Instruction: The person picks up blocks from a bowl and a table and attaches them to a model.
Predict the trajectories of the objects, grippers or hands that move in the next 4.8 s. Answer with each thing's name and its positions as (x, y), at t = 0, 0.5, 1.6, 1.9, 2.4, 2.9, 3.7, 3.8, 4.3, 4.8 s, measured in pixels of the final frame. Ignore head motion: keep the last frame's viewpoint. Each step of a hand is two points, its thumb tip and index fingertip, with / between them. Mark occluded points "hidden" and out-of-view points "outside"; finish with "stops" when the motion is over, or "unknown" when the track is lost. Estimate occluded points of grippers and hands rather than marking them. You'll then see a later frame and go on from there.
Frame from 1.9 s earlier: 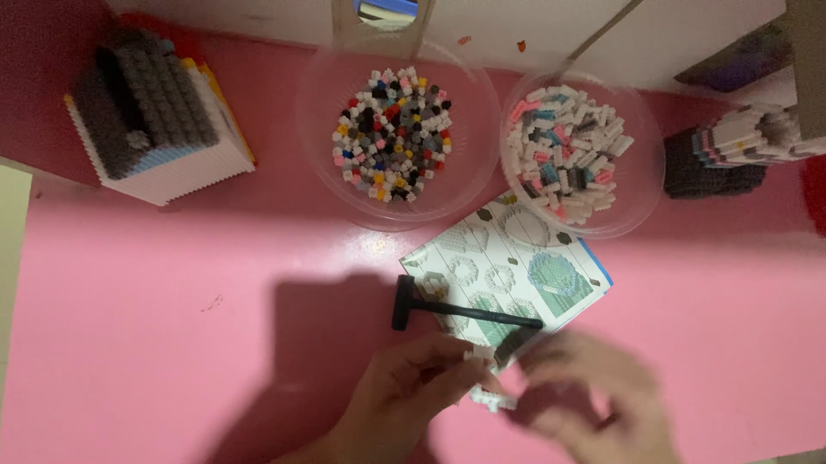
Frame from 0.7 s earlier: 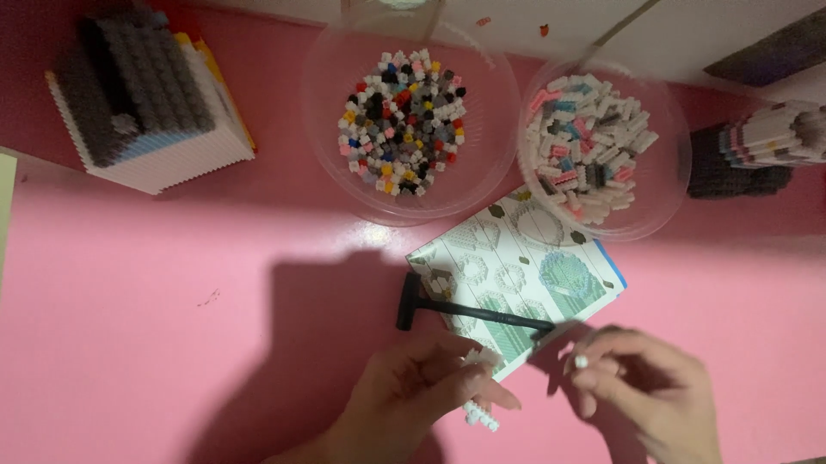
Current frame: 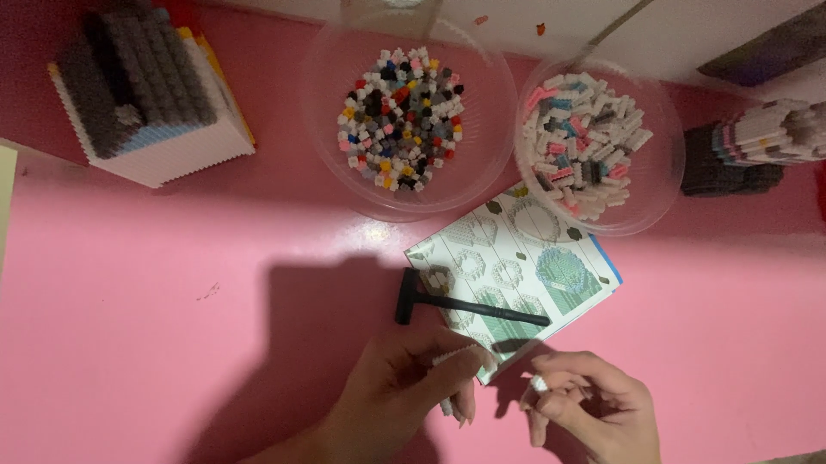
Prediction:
white curved block model: (452, 380) (453, 373) (449, 366) (449, 367) (448, 365) (445, 363) (456, 372) (459, 374) (519, 405) (513, 405)
long white block: (538, 384) (503, 379) (496, 371) (495, 369) (489, 366) (483, 363) (500, 372) (502, 376) hidden hidden
left hand: (477, 359)/(489, 371) (481, 362)/(484, 394) (475, 353)/(475, 401) (475, 354)/(474, 399) (470, 353)/(470, 404) (470, 350)/(461, 399) (479, 347)/(492, 401) (478, 351)/(489, 396) (507, 417)/(498, 423) (496, 393)/(495, 391)
right hand: (537, 405)/(538, 367) (501, 391)/(499, 380) (503, 374)/(488, 404) (498, 372)/(489, 405) (494, 368)/(485, 405) (488, 368)/(483, 402) (516, 389)/(492, 387) (507, 395)/(493, 389) (542, 383)/(538, 375) outside/(519, 360)

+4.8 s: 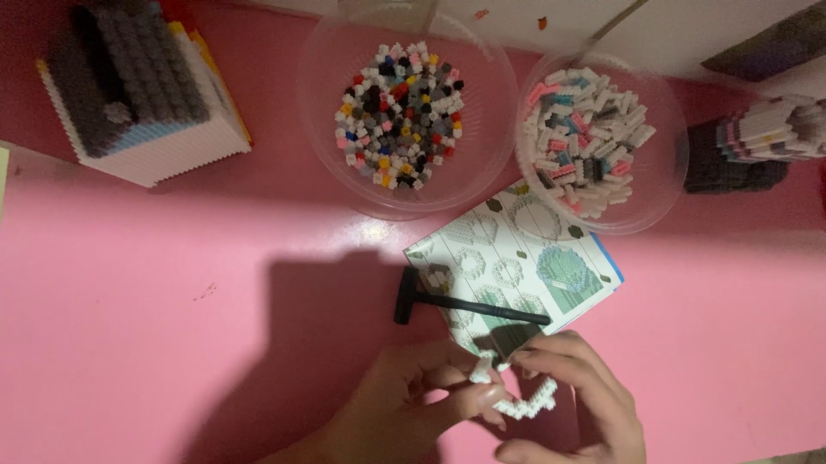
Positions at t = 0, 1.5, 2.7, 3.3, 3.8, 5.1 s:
white curved block model: (515, 402) (527, 400) (529, 384) (532, 382) (526, 385) (529, 397)
left hand: (498, 390)/(497, 389) (496, 383)/(496, 403) (487, 361)/(501, 394) (488, 372)/(502, 390) (487, 366)/(501, 392) (495, 382)/(499, 412)
right hand: (498, 462)/(521, 358) (507, 412)/(540, 341) (478, 425)/(517, 387) (479, 436)/(513, 378) (479, 426)/(505, 383) (508, 404)/(559, 360)

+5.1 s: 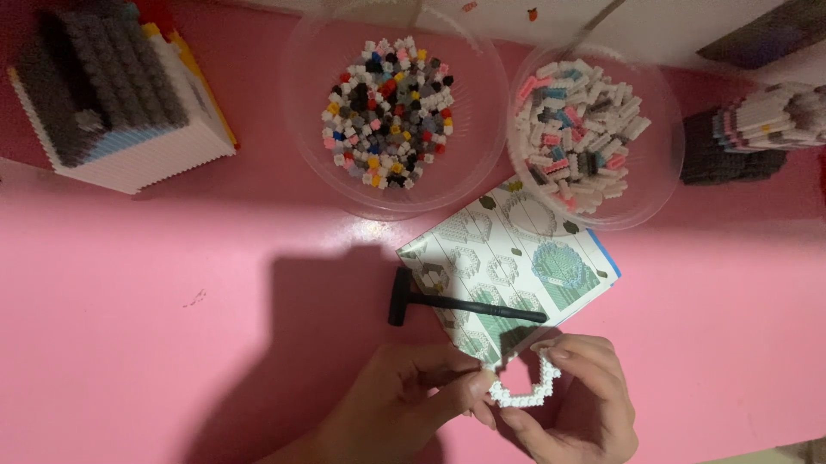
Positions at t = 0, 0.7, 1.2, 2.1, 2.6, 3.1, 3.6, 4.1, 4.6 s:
white curved block model: (523, 394) (525, 387) (522, 400) (502, 397) (508, 406) (522, 407) (516, 409) (490, 399) (487, 398)
small white cube block: hidden hidden hidden hidden hidden (550, 314) (553, 309) (492, 380) (488, 376)
left hand: (487, 380)/(492, 411) (487, 374)/(498, 383) (496, 386)/(472, 427) (478, 390)/(444, 430) (481, 385)/(437, 420) (482, 382)/(494, 379) (480, 376)/(501, 385) (475, 376)/(493, 408) (473, 373)/(492, 407)
right hand: (502, 401)/(552, 356) (663, 310)/(657, 300) (553, 167)/(554, 159) (451, 129)/(459, 136) (561, 214)/(575, 210) (552, 325)/(554, 304) (556, 316)/(556, 308) (489, 386)/(500, 370) (487, 384)/(496, 368)

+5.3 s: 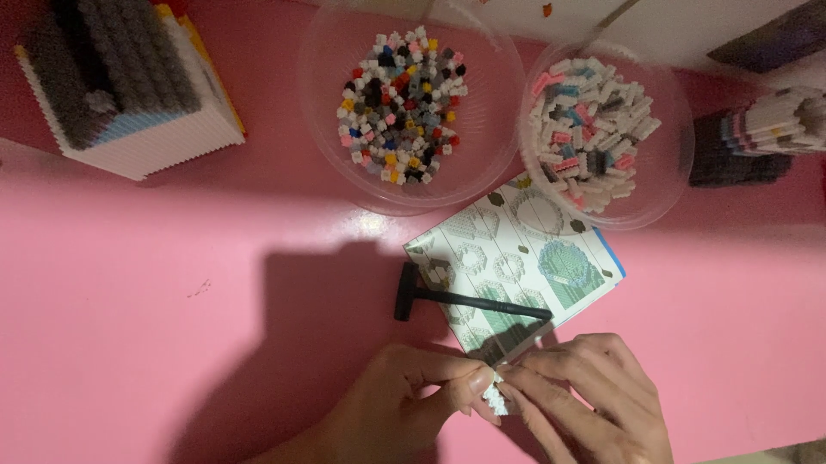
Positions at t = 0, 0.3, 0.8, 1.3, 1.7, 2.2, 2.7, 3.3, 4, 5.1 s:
left hand: (487, 378)/(493, 418) (488, 377)/(476, 424) (492, 372)/(500, 417) (487, 369)/(497, 414) (489, 370)/(498, 415) (486, 366)/(496, 411) (488, 371)/(498, 414) (485, 369)/(492, 416) (481, 373)/(488, 420) (485, 400)/(480, 418)
right hand: (505, 393)/(506, 368) (501, 376)/(504, 374) (505, 395)/(506, 378) (516, 397)/(501, 369) (502, 387)/(506, 368) (501, 377)/(510, 364) (498, 382)/(503, 366) (497, 380)/(507, 364) (495, 383)/(503, 374) (498, 411)/(504, 391)

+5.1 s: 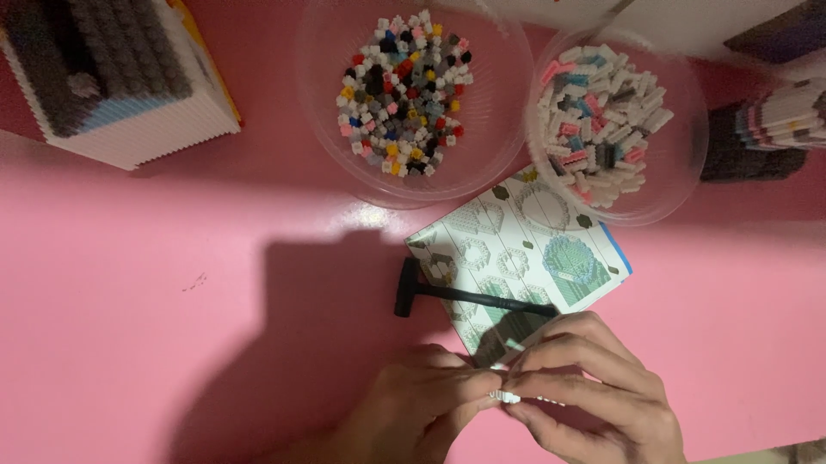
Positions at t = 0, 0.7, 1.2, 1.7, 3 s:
white curved block model: (510, 397) (524, 401) (521, 393) (535, 407) (526, 390)
left hand: (488, 394)/(482, 411) (488, 397)/(500, 394) (500, 403)/(508, 390) (506, 386)/(502, 388) (512, 367)/(515, 350)
right hand: (500, 404)/(506, 384) (504, 409)/(509, 396) (505, 403)/(511, 380) (608, 380)/(593, 341) (594, 119)/(589, 104)

